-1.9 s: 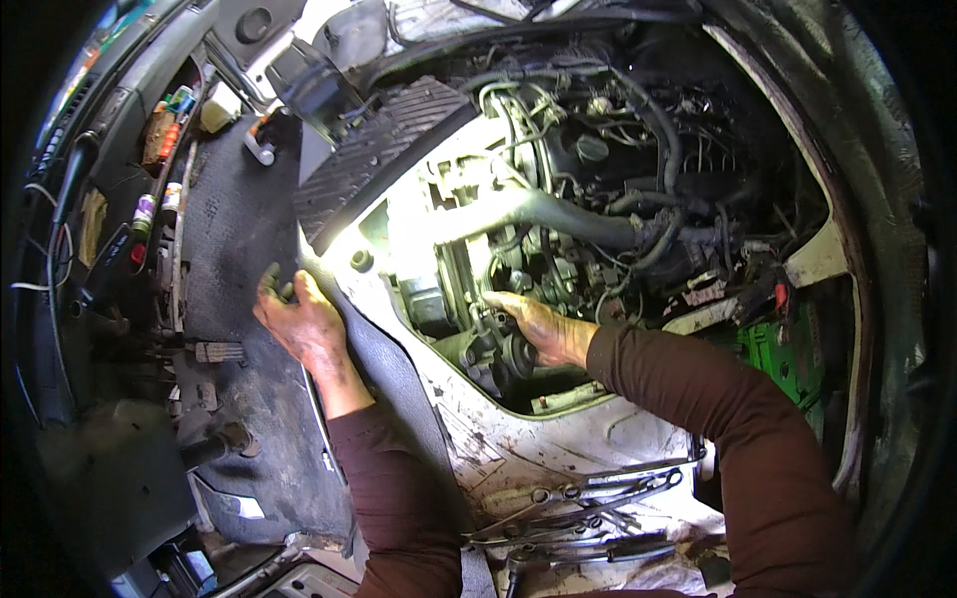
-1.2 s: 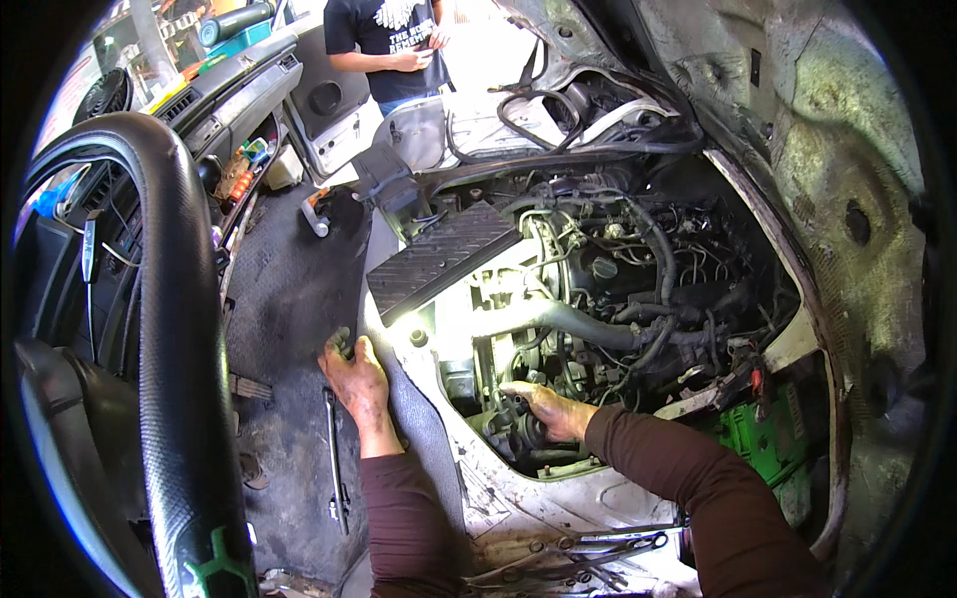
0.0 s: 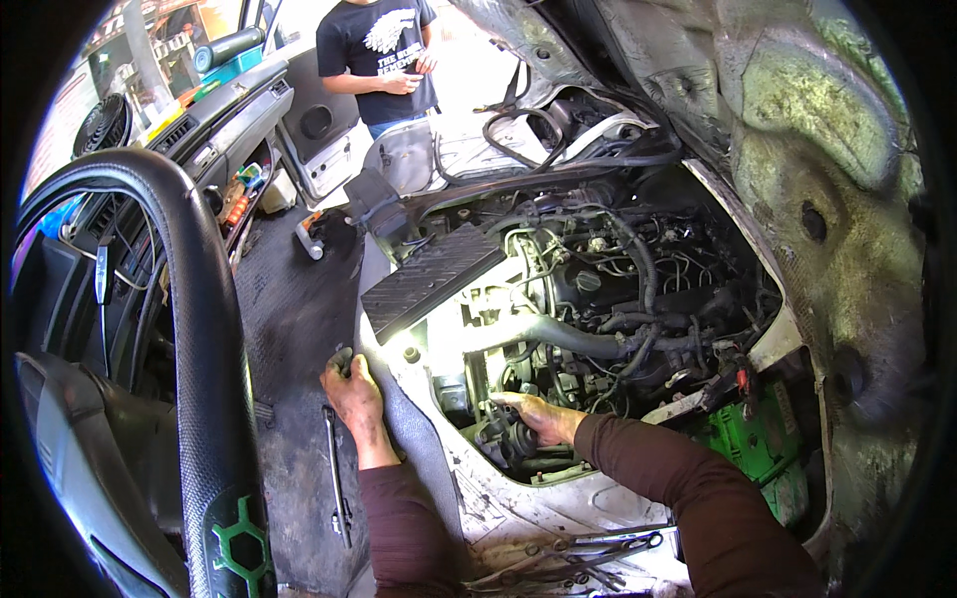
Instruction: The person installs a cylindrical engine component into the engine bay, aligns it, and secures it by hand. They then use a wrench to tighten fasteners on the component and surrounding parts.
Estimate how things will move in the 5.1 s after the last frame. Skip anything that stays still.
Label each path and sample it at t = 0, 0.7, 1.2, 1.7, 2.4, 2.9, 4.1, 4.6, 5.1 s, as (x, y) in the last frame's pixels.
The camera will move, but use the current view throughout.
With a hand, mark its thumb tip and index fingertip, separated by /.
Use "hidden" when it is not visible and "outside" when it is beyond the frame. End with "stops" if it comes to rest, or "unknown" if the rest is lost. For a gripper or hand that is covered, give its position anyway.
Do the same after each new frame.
black cylindrical engine component: (507, 437) (507, 435) (507, 436) (506, 435) (507, 433) (506, 433) (506, 433) (510, 431) (530, 446)
left hand: (357, 357)/(347, 353) (356, 357)/(347, 352) (356, 357)/(347, 352) (354, 356)/(346, 352) (354, 356)/(346, 352) (353, 357)/(345, 352) (360, 355)/(344, 349) (364, 361)/(348, 350) (394, 366)/(356, 347)
right hand: (491, 397)/(484, 415) (492, 394)/(484, 415) (492, 395)/(484, 415) (490, 397)/(483, 414) (490, 395)/(479, 415) (490, 394)/(478, 417) (492, 390)/(483, 411) (499, 382)/(497, 395) (551, 411)/(550, 403)

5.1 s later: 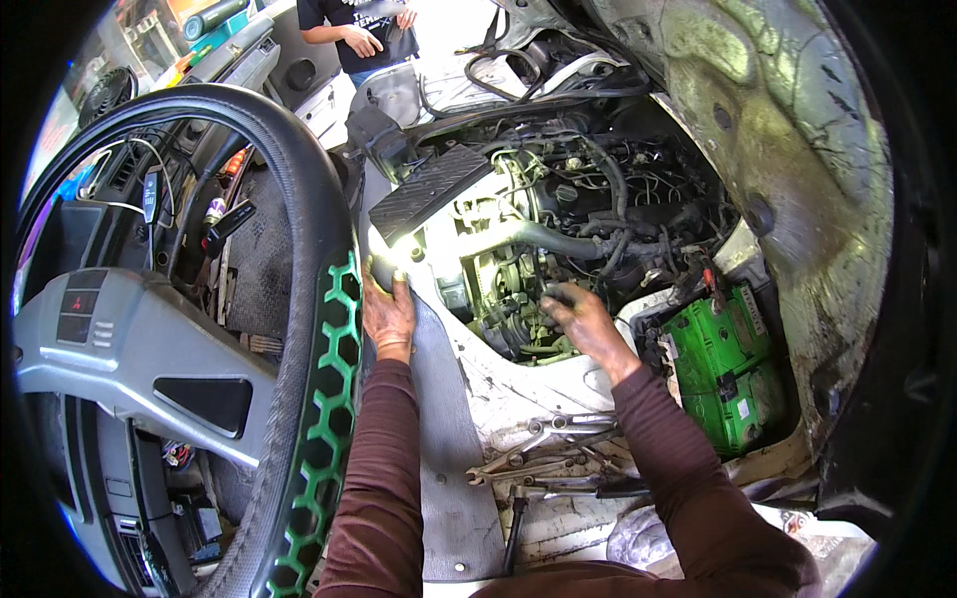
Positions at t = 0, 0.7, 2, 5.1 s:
left hand: (402, 274)/(367, 260) (450, 393)/(408, 368) unknown
right hand: (544, 301)/(543, 298) (621, 480)/(623, 461) unknown

